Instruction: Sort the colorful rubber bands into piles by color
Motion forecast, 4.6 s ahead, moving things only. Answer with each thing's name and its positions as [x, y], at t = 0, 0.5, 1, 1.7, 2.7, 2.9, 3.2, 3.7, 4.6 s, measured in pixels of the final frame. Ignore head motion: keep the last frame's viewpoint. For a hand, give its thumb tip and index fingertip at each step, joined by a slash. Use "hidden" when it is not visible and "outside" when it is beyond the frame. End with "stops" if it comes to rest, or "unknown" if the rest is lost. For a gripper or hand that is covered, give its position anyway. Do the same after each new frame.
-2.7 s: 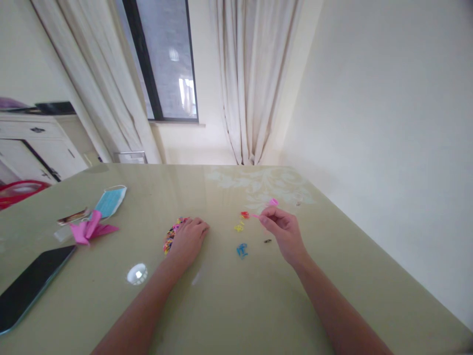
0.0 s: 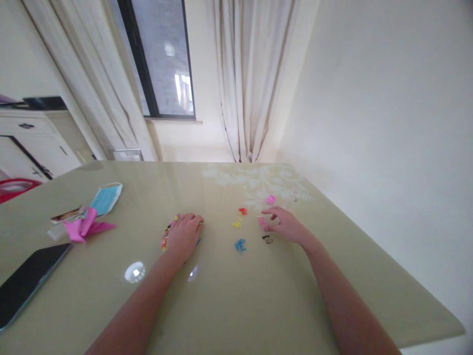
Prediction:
yellow rubber band: hidden hidden hidden hidden hidden [210, 221] [226, 226] [232, 224] [239, 225]
red rubber band: hidden hidden hidden hidden hidden hidden [230, 246] [230, 246] [227, 237]
left hand: [201, 224]/[202, 225] [201, 224]/[203, 227] [202, 224]/[203, 227] [202, 224]/[204, 228] [202, 219]/[205, 222] [209, 217]/[212, 220] [226, 225]/[227, 226] [229, 228]/[227, 227] [223, 237]/[225, 241]
right hand: [265, 227]/[261, 215] [262, 220]/[259, 217] [245, 222]/[239, 215] [253, 218]/[243, 216] [249, 223]/[236, 219] [239, 224]/[233, 221] [228, 230]/[226, 224] [236, 222]/[234, 226] [241, 221]/[239, 224]

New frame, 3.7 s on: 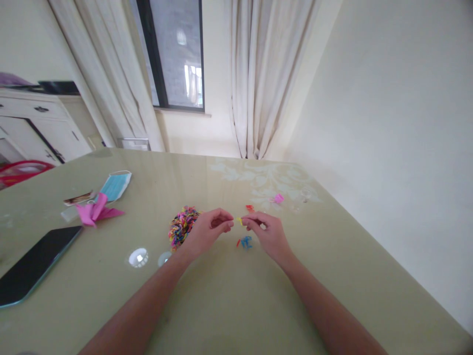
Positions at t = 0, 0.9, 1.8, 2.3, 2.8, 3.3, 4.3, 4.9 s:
red rubber band: [239, 243] [232, 232] [259, 214] [266, 210] [260, 206] [260, 204] hidden hidden
pink rubber band: hidden hidden hidden hidden hidden hidden [236, 224] [265, 207]
left hand: [235, 224]/[233, 223] [228, 233]/[230, 236] [212, 219]/[211, 216] [205, 217]/[204, 221] [205, 216]/[205, 219] [206, 216]/[208, 217] [237, 226]/[236, 228] [229, 241]/[232, 243]
right hand: [244, 218]/[241, 222] [247, 218]/[245, 221] [262, 211]/[261, 214] [268, 209]/[269, 212] [263, 207]/[260, 206] [262, 206]/[256, 204] [237, 224]/[235, 226] [269, 208]/[266, 209]

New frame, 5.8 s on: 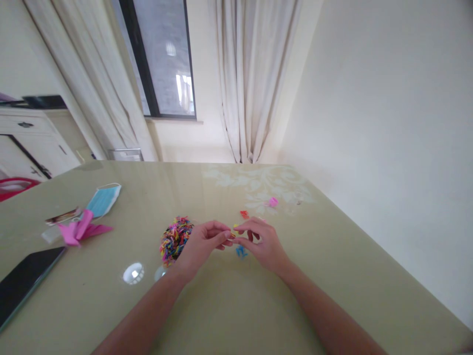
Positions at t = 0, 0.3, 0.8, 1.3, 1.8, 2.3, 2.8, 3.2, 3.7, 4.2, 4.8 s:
yellow rubber band: [234, 233] [240, 227] [251, 218] [241, 226] hidden hidden hidden hidden hidden hidden hidden
pink rubber band: hidden hidden hidden hidden [201, 220] [231, 232] [260, 214] [262, 215] [264, 221] hidden hidden
blue rubber band: hidden hidden hidden hidden hidden hidden hidden hidden [214, 221] [233, 233] [238, 227]
left hand: [234, 232]/[231, 234] [224, 226]/[225, 226] [195, 226]/[196, 228] [196, 220]/[198, 221] [203, 214]/[203, 214] [230, 228]/[229, 230] [201, 228]/[202, 231] [200, 225]/[201, 227] [212, 221]/[213, 224] [232, 234]/[233, 236] [227, 230]/[228, 232]
right hand: [233, 239]/[234, 231] [245, 227]/[242, 226] [255, 221]/[253, 223] [245, 224]/[240, 226] [243, 228]/[238, 225] [236, 234]/[231, 234] [263, 214]/[260, 215] [266, 212]/[264, 214] [267, 215]/[263, 218] [237, 233]/[234, 235] [244, 229]/[242, 232]

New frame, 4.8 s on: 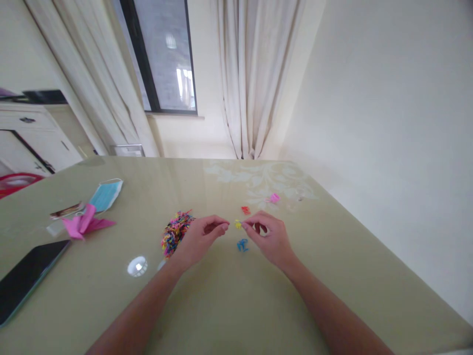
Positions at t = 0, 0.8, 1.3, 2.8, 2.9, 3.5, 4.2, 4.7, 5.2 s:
blue rubber band: [239, 223] [245, 229] [243, 241] hidden hidden hidden hidden hidden hidden
yellow rubber band: hidden hidden hidden [254, 211] [254, 212] [241, 223] hidden hidden hidden
black rubber band: hidden hidden hidden hidden hidden [207, 216] [233, 229] [267, 205] [268, 214]
left hand: [228, 226]/[229, 228] [197, 221]/[198, 225] [199, 218]/[199, 221] [198, 225]/[200, 227] [198, 224]/[200, 227] [208, 215]/[209, 213] [236, 229]/[233, 229] [202, 222]/[203, 223] [198, 220]/[199, 222]
right hand: [245, 224]/[243, 227] [249, 226]/[250, 232] [245, 239]/[245, 244] [259, 214]/[260, 218] [259, 215]/[259, 218] [245, 221]/[244, 226] [238, 229]/[235, 227] [271, 207]/[270, 208] [271, 216]/[274, 224]

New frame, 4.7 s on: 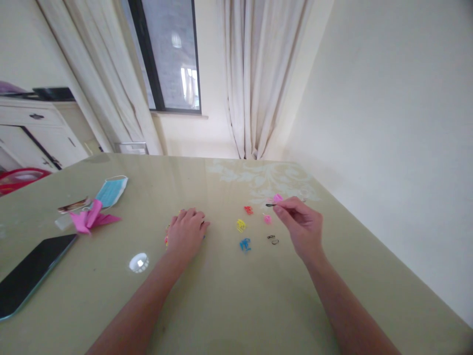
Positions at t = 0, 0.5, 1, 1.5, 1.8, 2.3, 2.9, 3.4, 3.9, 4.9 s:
black rubber band: [271, 205] [271, 215] [275, 238] hidden hidden hidden hidden hidden hidden hidden
black rubber band: hidden hidden [211, 215] [239, 234] [241, 233] [267, 211] [262, 222] [274, 237] hidden hidden
pink rubber band: hidden hidden hidden hidden hidden hidden hidden hidden [239, 230] [265, 211]
left hand: [204, 221]/[205, 222] [201, 218]/[202, 220] [209, 215]/[214, 217] [237, 233]/[239, 234] [238, 232]/[241, 235] [200, 220]/[199, 222] [199, 216]/[199, 218] [211, 215]/[211, 218] [237, 233]/[239, 234] [199, 221]/[200, 225]
right hand: [275, 207]/[273, 208] [275, 216]/[277, 224] [277, 235]/[281, 240] [241, 231]/[240, 233] [243, 231]/[241, 233] [272, 211]/[271, 213] [266, 222]/[265, 222] [276, 235]/[277, 236] [239, 233]/[241, 230] [270, 212]/[269, 215]

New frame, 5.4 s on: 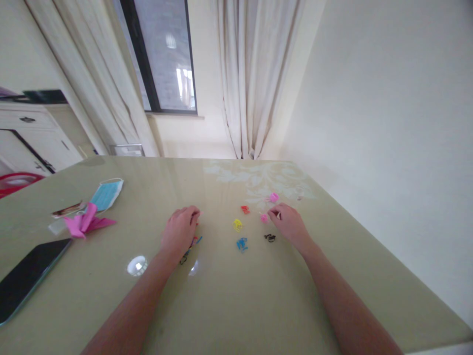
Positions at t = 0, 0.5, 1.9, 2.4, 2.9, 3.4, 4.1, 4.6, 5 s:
pale pink rubber band: hidden hidden hidden hidden [209, 218] [232, 229] [261, 209] [263, 208] [263, 214]
left hand: [197, 213]/[200, 215] [196, 213]/[201, 212] [199, 222]/[199, 224] [198, 214]/[199, 216] [218, 216]/[215, 217] [234, 226]/[230, 227] [196, 221]/[197, 223] [197, 217]/[201, 219] [205, 214]/[207, 214]
right hand: [270, 212]/[269, 219] [270, 210]/[270, 219] [266, 212]/[260, 213] [269, 206]/[265, 206] [269, 213]/[267, 220] [237, 231]/[235, 227] [268, 210]/[266, 214] [267, 208]/[266, 209] [268, 214]/[265, 216]

